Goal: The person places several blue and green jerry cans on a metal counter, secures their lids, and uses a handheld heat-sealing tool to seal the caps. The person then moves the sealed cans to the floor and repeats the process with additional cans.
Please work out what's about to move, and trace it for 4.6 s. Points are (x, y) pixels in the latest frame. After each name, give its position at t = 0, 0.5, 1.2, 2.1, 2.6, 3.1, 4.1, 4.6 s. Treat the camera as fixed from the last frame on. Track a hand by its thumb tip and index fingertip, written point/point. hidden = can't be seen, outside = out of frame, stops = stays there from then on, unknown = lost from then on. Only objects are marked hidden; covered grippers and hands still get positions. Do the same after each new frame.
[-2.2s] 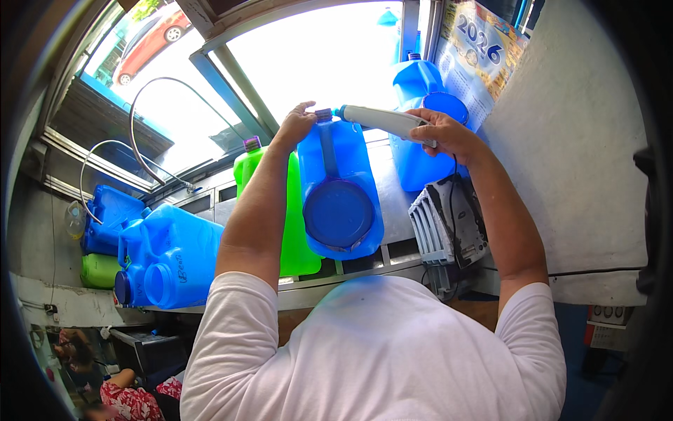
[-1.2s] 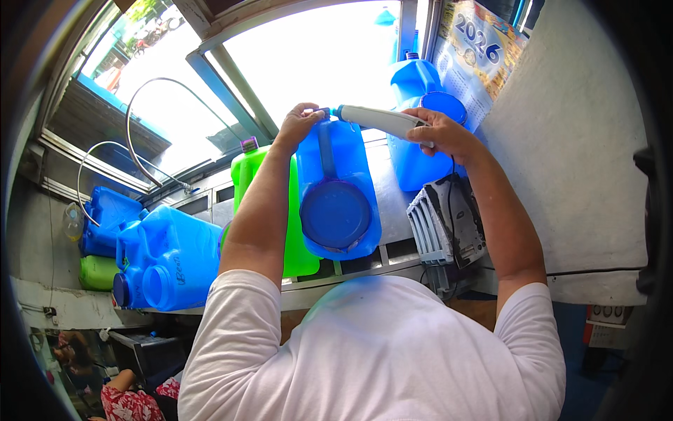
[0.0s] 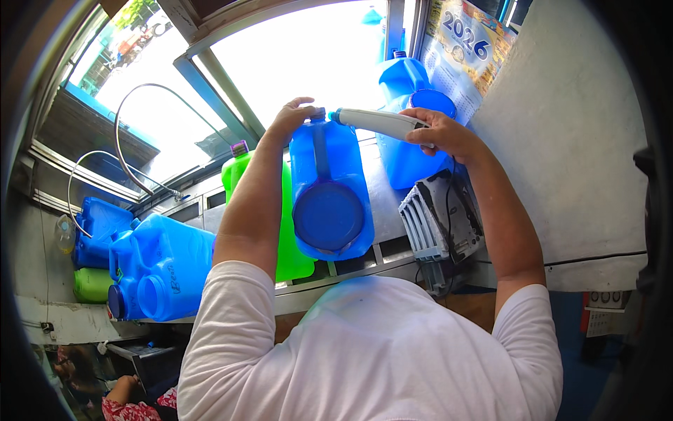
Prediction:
white heat gun with blue nozzle: (384, 123) (382, 123) (376, 117) (309, 123) (287, 131) (292, 131) (292, 134) (290, 138)
left hand: (318, 107)/(314, 101) (319, 107)/(314, 100) (256, 105)/(253, 91) (245, 148)/(247, 133) stops
right hand: (408, 137)/(398, 120) (405, 138)/(397, 120) (404, 131)/(395, 113) (333, 131)/(330, 113) (312, 137)/(305, 119) (319, 137)/(311, 119) (315, 140)/(312, 121) (315, 146)/(309, 125)

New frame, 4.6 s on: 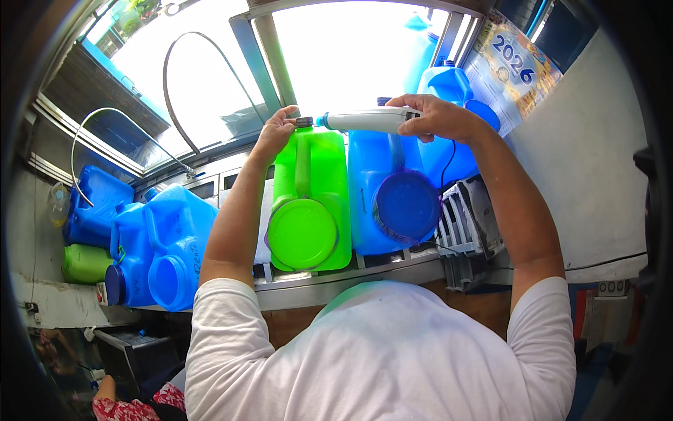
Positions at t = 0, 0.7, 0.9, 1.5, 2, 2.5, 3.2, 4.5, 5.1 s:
white heat gun with blue nozzle: (370, 120) (438, 120) (503, 155) (505, 232) (495, 229) (483, 222) (487, 238) (487, 223) (487, 228)
left hand: (293, 128)/(295, 109) (286, 114)/(283, 93) (357, 132)/(351, 93) (410, 232)/(409, 158) (404, 228)/(404, 161) unknown
right hand: (401, 132)/(387, 112) (471, 151)/(457, 117) (525, 194)/(518, 160) (521, 261)/(514, 232) (511, 255)/(502, 224) (501, 246)/(489, 216) (504, 264)/(494, 231) (507, 249)/(496, 217) (507, 255)/(496, 222)

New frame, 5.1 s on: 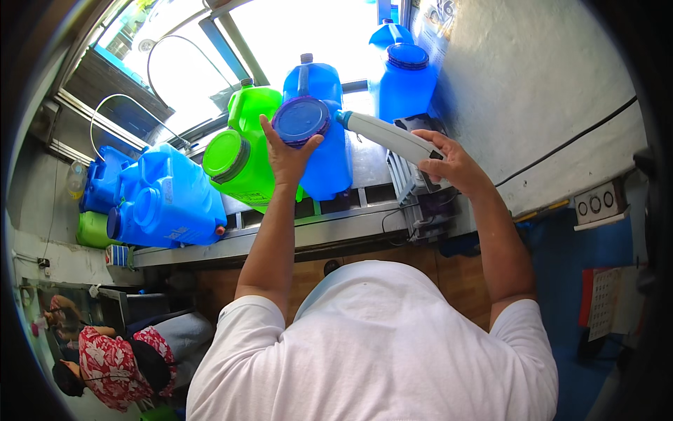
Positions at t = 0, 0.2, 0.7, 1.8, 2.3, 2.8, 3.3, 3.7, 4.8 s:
white heat gun with blue nozzle: (392, 138) (386, 144) (367, 151) (332, 91) (311, 108) (403, 150) (391, 165) (383, 175) (378, 179)
left hand: (322, 139)/(258, 119) (323, 141)/(258, 119) (324, 142)/(259, 119) (332, 150)/(268, 115) (335, 150)/(267, 114) (327, 132)/(296, 88) (334, 128)/(305, 93) (325, 118)/(294, 99) (328, 118)/(317, 90)
right hand: (420, 163)/(412, 137) (418, 171)/(407, 143) (402, 179)/(391, 144) (351, 100)/(356, 75) (336, 117)/(335, 88) (435, 182)/(429, 143) (407, 207)/(412, 168) (401, 216)/(405, 177) (391, 222)/(397, 188)

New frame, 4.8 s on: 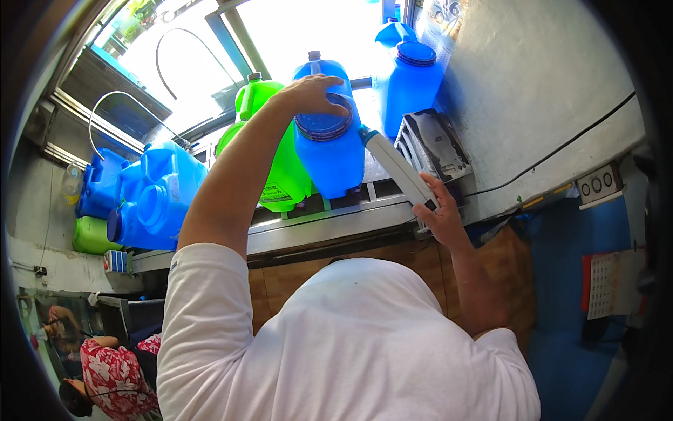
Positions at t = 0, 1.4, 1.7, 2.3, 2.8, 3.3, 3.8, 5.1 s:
white heat gun with blue nozzle: (399, 169) (398, 176) (379, 173) (351, 137) (340, 148) (322, 152) (313, 151) (294, 121)
left hand: (346, 111)/(332, 84) (357, 128)/(332, 87) (349, 96)/(319, 74) (254, 162)/(249, 108) (258, 169)/(257, 117) (256, 169)/(255, 117) (256, 168)/(256, 118) (267, 164)/(213, 143)
right hand: (412, 210)/(416, 177) (411, 215)/(418, 181) (398, 213)/(405, 178) (376, 176)/(378, 139) (359, 181)/(363, 147) (347, 181)/(344, 147) (341, 181)/(338, 145) (316, 138)/(314, 109)

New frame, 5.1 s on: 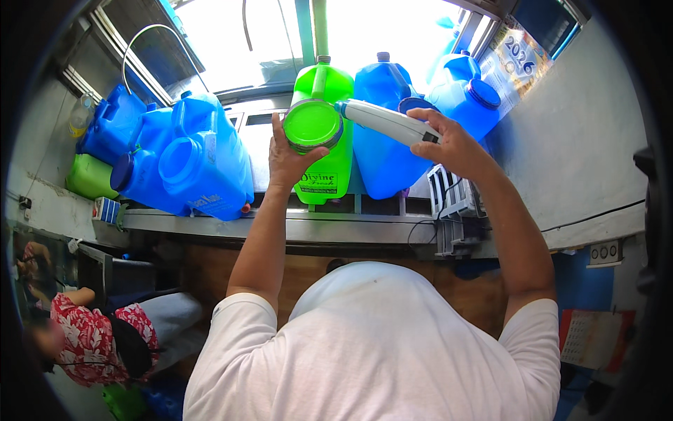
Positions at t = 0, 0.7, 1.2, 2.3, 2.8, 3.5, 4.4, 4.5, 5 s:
white heat gun with blue nozzle: (389, 123) (394, 154) (348, 142) (347, 99) (363, 132) (401, 173) (375, 197) (378, 193) (389, 191)
right hand: (412, 149)/(409, 118) (430, 183)/(416, 144) (390, 167)/(372, 127) (379, 114)/(364, 84) (409, 146)/(380, 109) (425, 211)/(422, 175) (402, 234)/(405, 198) stops

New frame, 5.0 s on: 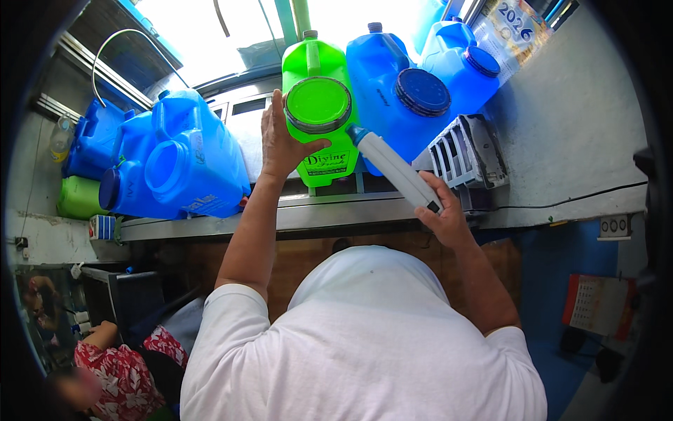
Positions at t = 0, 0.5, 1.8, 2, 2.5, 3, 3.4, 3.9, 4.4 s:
white heat gun with blue nozzle: (396, 171) (376, 179) (407, 203) (398, 206) (385, 198) (374, 195) (375, 195) (374, 202) (365, 211)
left hand: (324, 140)/(277, 92) (325, 143)/(275, 92) (327, 184)/(332, 192) (329, 178)/(341, 183) (328, 176)/(336, 178) (333, 172)/(337, 173) (332, 175)/(337, 178) (329, 173)/(337, 175) (327, 188)/(331, 191)
right hand: (413, 214)/(416, 177) (404, 218)/(409, 180) (418, 227)/(419, 209) (409, 228)/(410, 213) (394, 218)/(394, 205) (383, 215)/(383, 200) (388, 212)/(384, 200) (384, 218)/(381, 209) (371, 232)/(376, 217)

